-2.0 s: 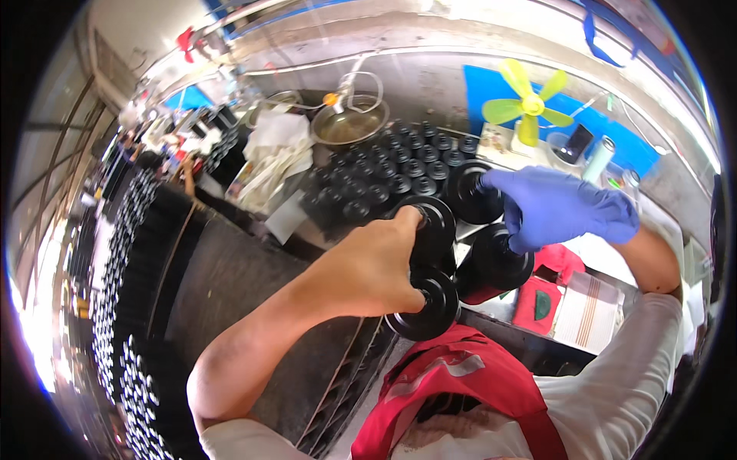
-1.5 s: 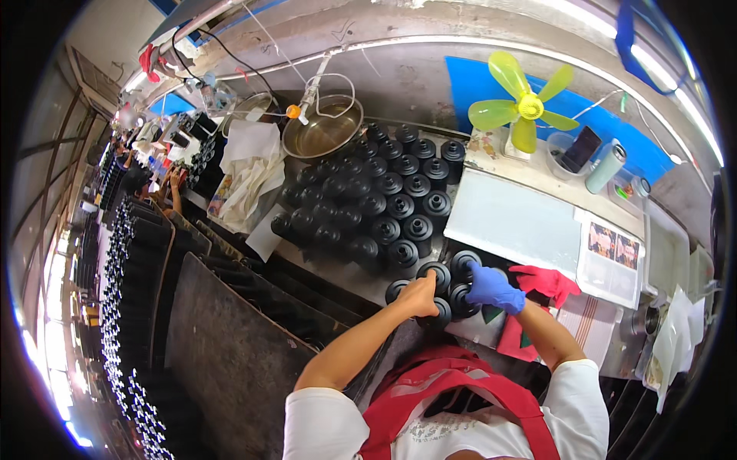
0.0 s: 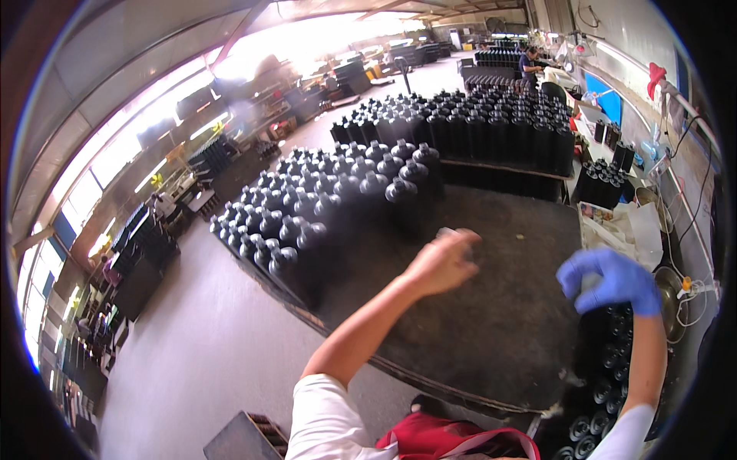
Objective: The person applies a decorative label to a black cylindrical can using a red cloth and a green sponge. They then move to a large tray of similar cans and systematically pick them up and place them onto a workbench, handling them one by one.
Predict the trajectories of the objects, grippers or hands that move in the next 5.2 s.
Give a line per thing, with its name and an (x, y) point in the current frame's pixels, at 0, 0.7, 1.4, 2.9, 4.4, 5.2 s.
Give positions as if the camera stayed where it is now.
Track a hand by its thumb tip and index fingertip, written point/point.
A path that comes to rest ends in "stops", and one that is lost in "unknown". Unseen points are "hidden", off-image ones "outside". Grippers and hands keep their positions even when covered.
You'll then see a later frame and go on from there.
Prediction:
bunch of black cylindrical cans: (389, 204) (382, 187) (382, 186) (378, 187) hidden hidden
left hand: (473, 274)/(476, 243) (398, 190)/(391, 172) (395, 188)/(386, 175) (392, 189)/(386, 180) unknown
right hand: (576, 314)/(563, 284) (416, 172)/(406, 161) (416, 168)/(407, 163) (413, 174)/(413, 169) unknown

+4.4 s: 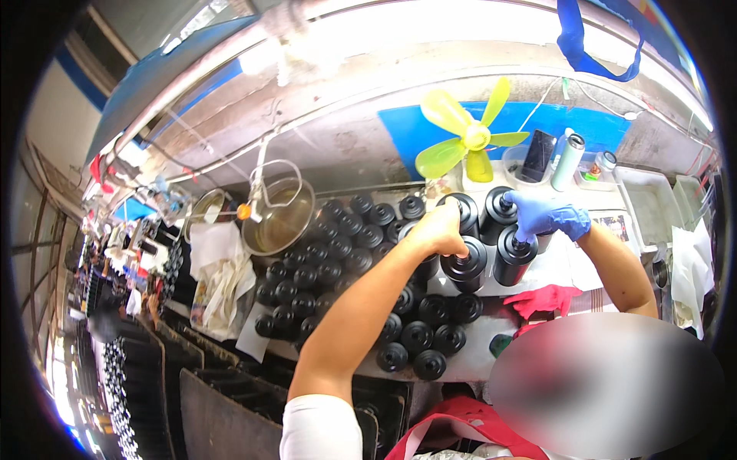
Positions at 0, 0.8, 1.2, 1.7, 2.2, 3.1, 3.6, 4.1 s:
bunch of black cylindrical cans: (449, 246) (438, 214) (437, 215) (436, 215) (446, 218) (448, 213) (444, 222) hidden
bunch of black cylindrical cans: (512, 235) (484, 222) (483, 222) (483, 221) (489, 218) (498, 213) (504, 214) hidden
left hand: (459, 251)/(450, 212) (451, 226)/(435, 205) (451, 227)/(434, 195) (455, 235)/(451, 206) (467, 240)/(464, 212) (467, 222)/(465, 217) (477, 222)/(475, 218) (335, 311)/(334, 297)
right hand: (522, 239)/(509, 206) (490, 221)/(473, 200) (494, 225)/(478, 195) (494, 224)/(480, 201) (503, 222)/(490, 204) (515, 225)/(514, 221) (519, 211)/(518, 209) unknown

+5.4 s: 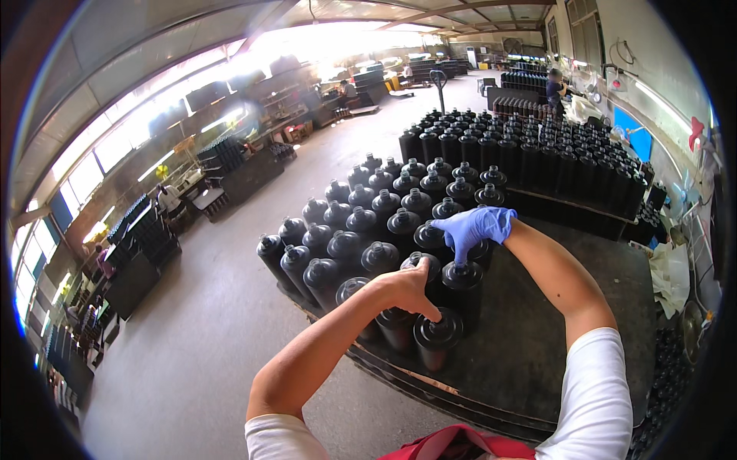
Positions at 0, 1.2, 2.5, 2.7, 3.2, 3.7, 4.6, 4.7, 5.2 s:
bunch of black cylindrical cans: (419, 315) (447, 314) (678, 325) (669, 326) (665, 341) (658, 359) (644, 370) (649, 356) (649, 342)
bunch of black cylindrical cans: (456, 262) (512, 292) hidden hidden hidden hidden hidden hidden hidden
left hand: (437, 322)/(420, 258) (434, 329)/(428, 289) (686, 318)/(685, 298) (674, 325)/(673, 307) (667, 339)/(665, 333) (659, 360)/(657, 353) (648, 366)/(650, 350) (650, 355)/(650, 345) (651, 334)/(649, 328)
right hand: (462, 270)/(434, 218) (506, 307)/(502, 294) unknown

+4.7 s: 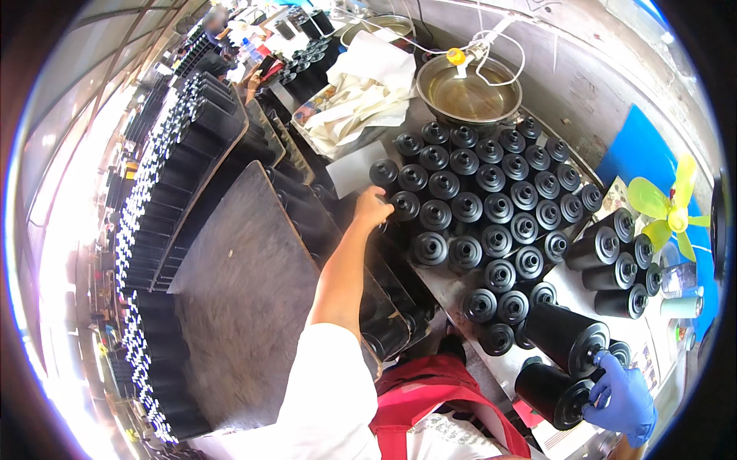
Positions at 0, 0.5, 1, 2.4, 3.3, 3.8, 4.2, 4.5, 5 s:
bunch of black cylindrical cans: (394, 207) (388, 183) (376, 193) (339, 228) (370, 205) (369, 205) (373, 196) (403, 208) (403, 208)
bunch of black cylindrical cans: (567, 366) (557, 364) (479, 321) (435, 323) (453, 308) (439, 315) (453, 356) (456, 360) (547, 396)
left hand: (391, 209)/(384, 194) (379, 178)/(372, 174) (393, 184)/(395, 174) (350, 222)/(341, 210) (390, 207)/(374, 202) (387, 198)/(372, 200) (394, 185)/(376, 178) (434, 192)/(423, 175) (483, 355)/(501, 338)
right hand: (590, 411)/(602, 363) (583, 407)/(589, 354) (525, 375)/(511, 310) (450, 344)/(446, 340) (446, 310)/(435, 310) (450, 330)/(446, 327) (457, 372)/(458, 365) (460, 380)/(462, 375) (556, 412)/(560, 406)

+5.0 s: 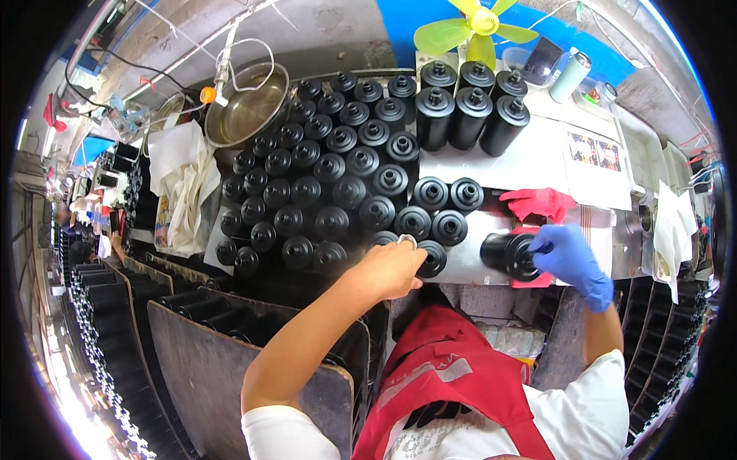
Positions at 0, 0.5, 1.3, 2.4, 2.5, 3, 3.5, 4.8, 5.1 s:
bunch of black cylindrical cans: (512, 255) (461, 143) hidden hidden hidden hidden hidden (427, 145) (427, 145)
bunch of black cylindrical cans: hidden hidden hidden outside outside outside outside (563, 245) (544, 165)
bunch of black cylindrical cans: hidden hidden hidden outside outside outside outside (596, 176) (559, 128)
left hand: (415, 285)/(417, 257) (392, 330)/(387, 287) outside/(314, 443) outside outside outside outside (566, 269)/(548, 204) (563, 177)/(537, 139)
right hand: (537, 257)/(535, 249) (483, 136)/(482, 132) (368, 172)/(359, 166) outside outside outside outside (603, 185)/(592, 152) (565, 131)/(554, 109)

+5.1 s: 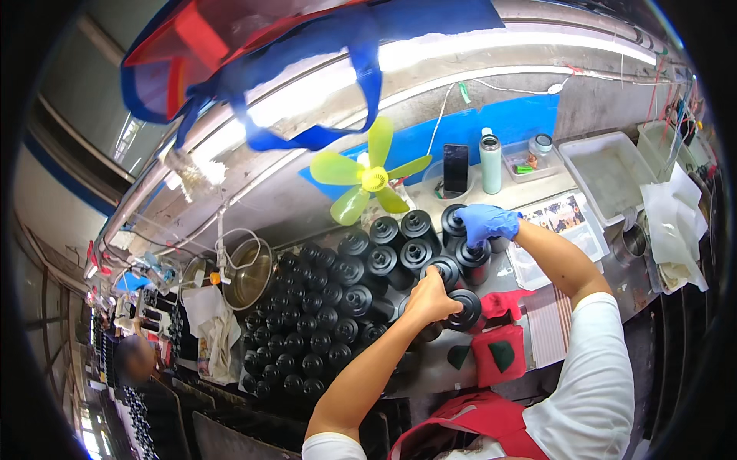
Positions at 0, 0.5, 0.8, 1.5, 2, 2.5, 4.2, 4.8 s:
bunch of black cylindrical cans: (443, 298) (443, 288) (444, 281) (460, 254) (435, 276) (409, 290) hidden hidden
bunch of black cylindrical cans: (471, 243) (459, 231) (463, 223) (471, 219) (465, 226) (465, 226) hidden hidden
left hand: (455, 307)/(433, 276) (452, 295)/(434, 269) (453, 286)/(436, 258) (466, 261)/(446, 233) (445, 271)/(427, 255) (419, 288)/(408, 269) unknown
right hand: (474, 245)/(463, 225) (466, 239)/(450, 218) (466, 229)/(452, 218) (490, 224)/(489, 225) (449, 297)/(444, 253) (422, 307)/(420, 269) unknown

